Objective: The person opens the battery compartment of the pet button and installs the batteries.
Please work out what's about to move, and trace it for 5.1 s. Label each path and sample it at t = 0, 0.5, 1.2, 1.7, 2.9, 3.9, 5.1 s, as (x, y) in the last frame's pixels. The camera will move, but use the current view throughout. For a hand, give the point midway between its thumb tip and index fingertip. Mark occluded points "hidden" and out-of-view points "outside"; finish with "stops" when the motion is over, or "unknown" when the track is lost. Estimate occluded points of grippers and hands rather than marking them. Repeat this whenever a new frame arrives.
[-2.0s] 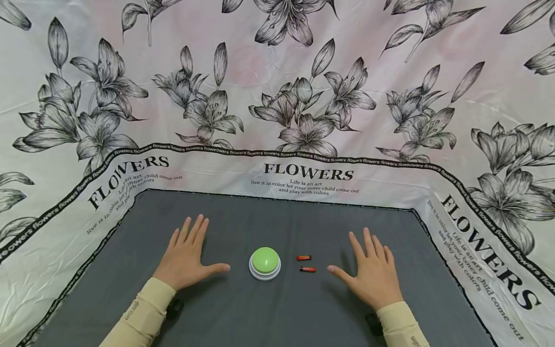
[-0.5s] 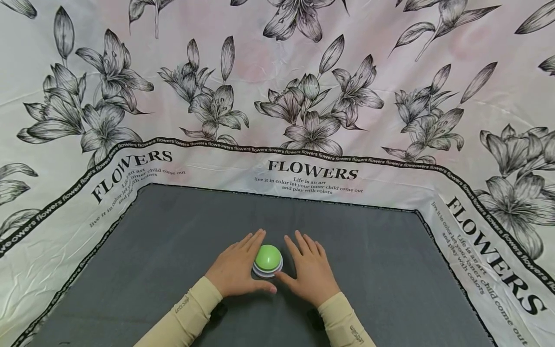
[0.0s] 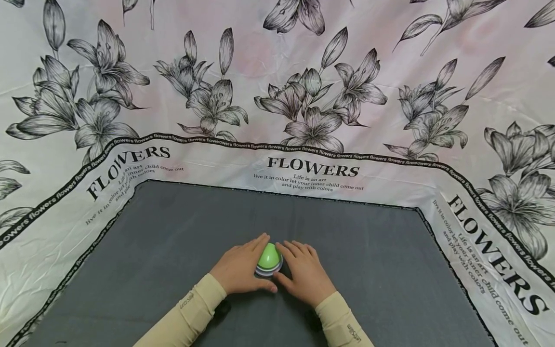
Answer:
white battery cover: hidden hidden hidden hidden (266, 263) (265, 261) (281, 256)
right hand: (279, 258) (277, 260) (276, 262) (278, 255) (275, 249) (271, 263) (291, 263)

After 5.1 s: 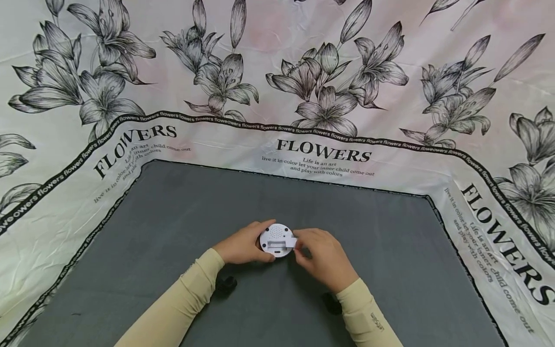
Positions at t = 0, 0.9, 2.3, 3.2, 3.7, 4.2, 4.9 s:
red and black battery: hidden (314, 238) (282, 241) (276, 243) stops
white battery cover: (291, 242) (348, 257) stops
right hand: (300, 248) (345, 255) (291, 242) (288, 244) (285, 245) (296, 238) (319, 249)

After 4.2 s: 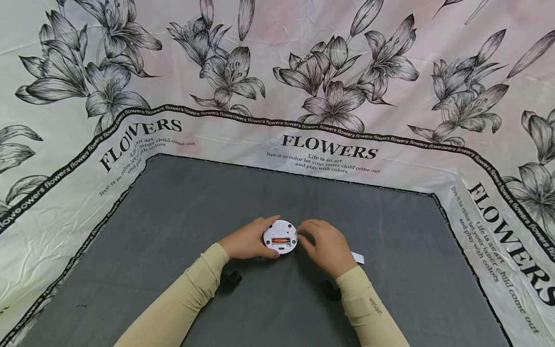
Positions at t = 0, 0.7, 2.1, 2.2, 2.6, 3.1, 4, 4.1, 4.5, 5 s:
red and black battery: hidden (321, 246) (275, 243) (274, 243) (278, 241) stops
right hand: (301, 235) (324, 246) (280, 244) (280, 244) (283, 244) (280, 241) (284, 238) stops

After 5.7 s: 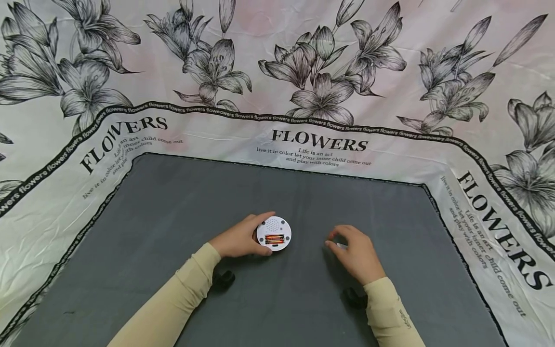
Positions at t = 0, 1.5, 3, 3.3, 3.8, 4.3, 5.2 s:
white battery cover: hidden (301, 234) (271, 239) (271, 239) (275, 242) (277, 241) hidden
right hand: (330, 242) (307, 240) (280, 241) (280, 240) (282, 231) (288, 226) (291, 232)

